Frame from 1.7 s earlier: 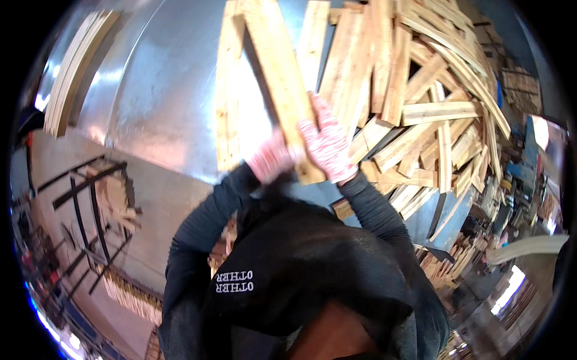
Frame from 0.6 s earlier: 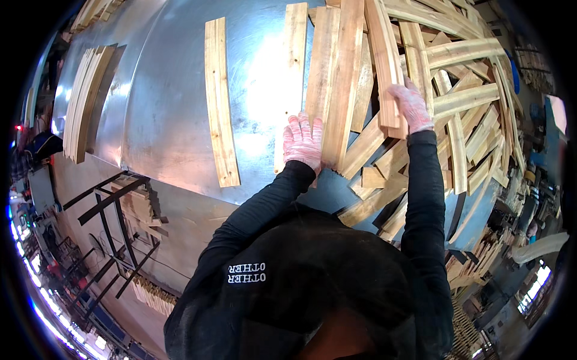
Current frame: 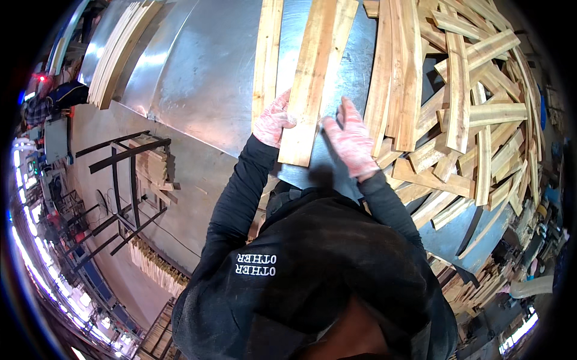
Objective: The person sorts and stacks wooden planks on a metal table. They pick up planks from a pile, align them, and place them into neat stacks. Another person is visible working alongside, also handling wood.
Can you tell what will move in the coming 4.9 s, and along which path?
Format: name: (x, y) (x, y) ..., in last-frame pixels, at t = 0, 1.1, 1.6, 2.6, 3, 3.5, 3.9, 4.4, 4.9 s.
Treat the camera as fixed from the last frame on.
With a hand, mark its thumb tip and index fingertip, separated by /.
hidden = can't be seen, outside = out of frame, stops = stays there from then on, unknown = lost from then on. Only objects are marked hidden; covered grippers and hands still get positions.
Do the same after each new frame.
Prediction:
wide pale wooden plank: (407, 72) (396, 72) (384, 46) hidden hidden hidden hidden hidden hidden
large stack of curved planks: (267, 58) (260, 72) (266, 73) (260, 101) (255, 75) (266, 51) (265, 87) stops
light wooden plank: (381, 76) (377, 63) (350, 84) (327, 70) (282, 72) hidden hidden hidden hidden
bunch of tan planks: hidden hidden hidden hidden hidden (418, 37) (371, 44) (425, 50) (331, 101)
pale curved plank: hidden hidden (491, 101) (491, 101) (491, 101) (491, 101) (491, 104) (492, 116) (444, 95)
left hand: (289, 118)/(291, 91) (269, 128)/(248, 111) (276, 133)/(242, 111) (261, 139)/(239, 115) (261, 140)/(229, 112) (278, 127)/(242, 93) (367, 100)/(366, 88) (418, 70)/(405, 40) (323, 134)/(338, 131)
right hand: (324, 120)/(345, 100) (370, 102)/(384, 98) (340, 69)/(377, 48) (276, 116)/(287, 94) (270, 116)/(283, 86) (392, 82)/(404, 77) (469, 93)/(475, 104) (450, 146)/(467, 145) (425, 114)/(454, 104)

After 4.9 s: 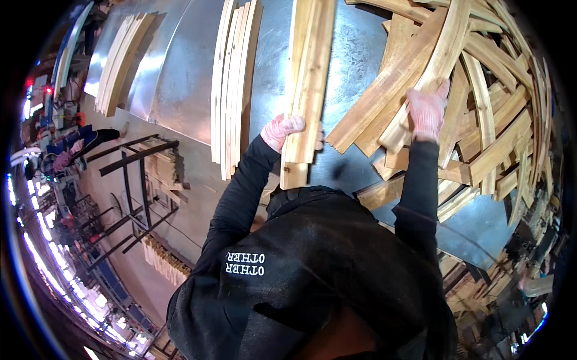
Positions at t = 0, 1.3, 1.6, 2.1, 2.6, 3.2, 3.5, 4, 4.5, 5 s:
large stack of curved planks: (234, 85) (234, 85) (234, 85) (234, 85) (234, 85) (247, 78) (249, 70) (249, 70) (249, 70) (255, 84)
bunch of tan planks: (307, 90) (371, 85) (345, 88) (315, 81) (285, 80) hidden hidden hidden hidden hidden
brown wooden plank: (388, 112) (408, 89) hidden hidden hidden hidden hidden hidden hidden hidden
golden wooden plank: hidden (394, 76) (396, 54) (357, 85) (310, 76) hidden hidden hidden hidden hidden
curved tan plank: hidden hidden (422, 51) (422, 51) (422, 51) (422, 51) (416, 73) (348, 60) (179, 69) (170, 83)
thin curved plank: hidden hidden hidden (496, 76) (496, 76) (496, 76) (496, 76) (502, 71) (444, 55) (285, 78)
left hand: (299, 123)/(319, 120) (341, 140)/(347, 116) (332, 157)/(342, 144) (318, 130)/(315, 124) (282, 144)/(269, 140) (288, 144)/(282, 115) (313, 103)/(296, 66) (302, 140)/(298, 127) (187, 123)/(173, 122) (220, 101)/(205, 105)
right hand: (415, 94)/(447, 81) (392, 99)/(408, 99) (369, 77)/(408, 62) (355, 127)/(339, 120) (307, 125)/(308, 116) (314, 95)/(318, 78) (377, 74)/(367, 58) (475, 95)/(497, 85) (423, 123)/(446, 103) (291, 136)/(298, 118)

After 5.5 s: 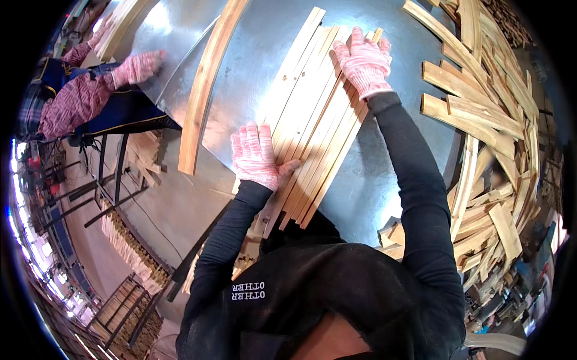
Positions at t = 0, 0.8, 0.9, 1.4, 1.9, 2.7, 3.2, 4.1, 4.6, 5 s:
large stack of curved planks: (316, 126) (331, 123) stops
short wooden plank: hidden (278, 148) (242, 97) (264, 78) hidden hidden hidden hidden hidden hidden
short pale plank: hidden (504, 153) (504, 153) (459, 193) (530, 159) hidden hidden hidden hidden hidden
small bundle of planks: hidden hidden hidden (475, 136) (480, 131) (438, 211) (385, 195) (357, 165) stops
brown-streaked plank: hidden hidden hidden hidden hidden (453, 220) (407, 197) hidden hidden hidden
broad tan plank: hidden hidden hidden hidden (518, 231) (495, 235) (509, 190) hidden hidden hidden
golden curved plank: hidden hidden hidden hidden hidden hidden (448, 200) (433, 260) (422, 254) (429, 247)
left hand: (294, 167)/(263, 126) (240, 142)/(238, 115) (213, 121)/(203, 105) (370, 91)/(370, 51) (440, 126)/(454, 108) (416, 233)/(421, 210) (368, 229)/(370, 205) (391, 236)/(393, 218) (385, 260)/(386, 239) (409, 216)/(411, 216)
right hand: (336, 45)/(357, 30) (350, 184)/(342, 140) (425, 135)/(452, 108) (433, 221)/(455, 221) (512, 172)/(529, 168) (531, 259)/(534, 240) (410, 204)/(401, 198) (413, 265)/(417, 245) (488, 255)/(497, 245) (473, 257)/(489, 242)

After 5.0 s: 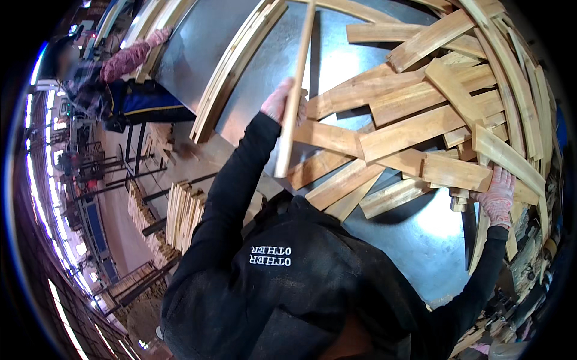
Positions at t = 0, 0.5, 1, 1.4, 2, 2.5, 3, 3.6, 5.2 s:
golden curved plank: (296, 90) (314, 112) (190, 5) outside outside hidden hidden hidden hidden
wide yellowish plank: hidden hidden (525, 149) (494, 137) (456, 86) (443, 103) hidden hidden hidden
bundle of curved planks: hidden hidden (436, 48) (438, 56) (362, 98) (365, 120) (357, 117) (333, 88) (284, 70)
long tan plank: hidden hidden hidden hidden hidden (446, 19) (444, 9) (339, 65) hidden
left hand: (288, 82)/(305, 92) (315, 176)/(325, 169) (206, 57)/(198, 58) (213, 31)/(203, 27) (358, 71)/(373, 80) (360, 89)/(359, 83) (354, 94)/(348, 88) (317, 76)/(336, 76) (280, 146)/(261, 103)
right hand: (482, 192)/(498, 160) (455, 100)/(474, 64) (454, 110)/(481, 91) (460, 121)/(474, 107) (377, 98)/(392, 89) (468, 104)/(462, 74) (440, 49)/(454, 40) (353, 129)/(386, 101) (279, 113)/(306, 118)

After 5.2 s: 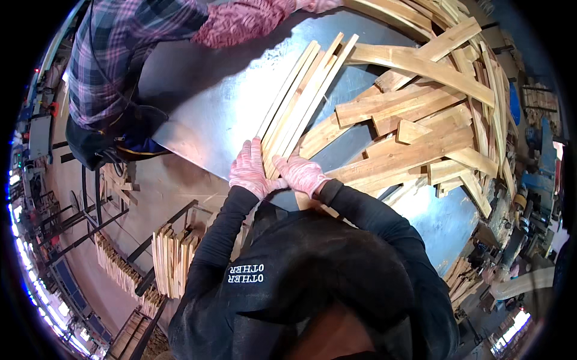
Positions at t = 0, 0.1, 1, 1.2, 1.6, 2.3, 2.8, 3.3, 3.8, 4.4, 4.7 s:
bundle of curved planks: (299, 103) (300, 105) (281, 120) (257, 104) (254, 102) (224, 103) (223, 115) (221, 84) (211, 92) stops
tan wooden plank: hidden hidden (340, 121) (299, 129) (276, 132) (270, 129) (270, 129) (279, 132) (369, 120) (385, 160) (277, 72)
left hand: (283, 178)/(252, 135) (284, 187)/(254, 140) (261, 159)/(237, 130) (235, 156)/(212, 130) (244, 171)/(216, 139) (206, 140)/(185, 120) (197, 138)/(201, 131) (211, 140)/(190, 113) (325, 187)/(329, 162) (306, 183)/(303, 156) (245, 146)/(229, 138)
right hand: (280, 145)/(298, 143) (275, 163)/(293, 159) (328, 148)/(332, 140) (281, 154)/(294, 158) (253, 169)/(250, 165) (234, 143)/(244, 124) (219, 150)/(242, 128) (269, 128)/(302, 108) (373, 101)/(368, 71) (448, 133)/(445, 105) (409, 69)/(423, 52)

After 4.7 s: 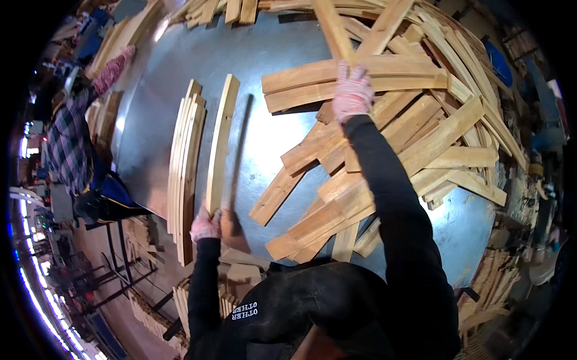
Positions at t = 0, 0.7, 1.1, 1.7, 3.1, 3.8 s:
tan wooden plank: (220, 144) (235, 144) (235, 144) hidden hidden hidden
bunch of reddish planks: (334, 31) (365, 90) (350, 170) (321, 207) (303, 189) (235, 207)
pale curved plank: hidden hidden hidden (463, 187) (463, 187) (400, 166)
left hand: (219, 211)/(207, 206) (314, 150)/(299, 124) (356, 187)/(363, 174) (341, 221)/(354, 207) (315, 223)/(297, 203) (263, 246)/(246, 231)
right hand: (344, 86)/(350, 61) (351, 87)/(353, 70) (413, 135)/(429, 106) (364, 243)/(370, 221) (309, 220)/(316, 192) (380, 188)/(356, 166)

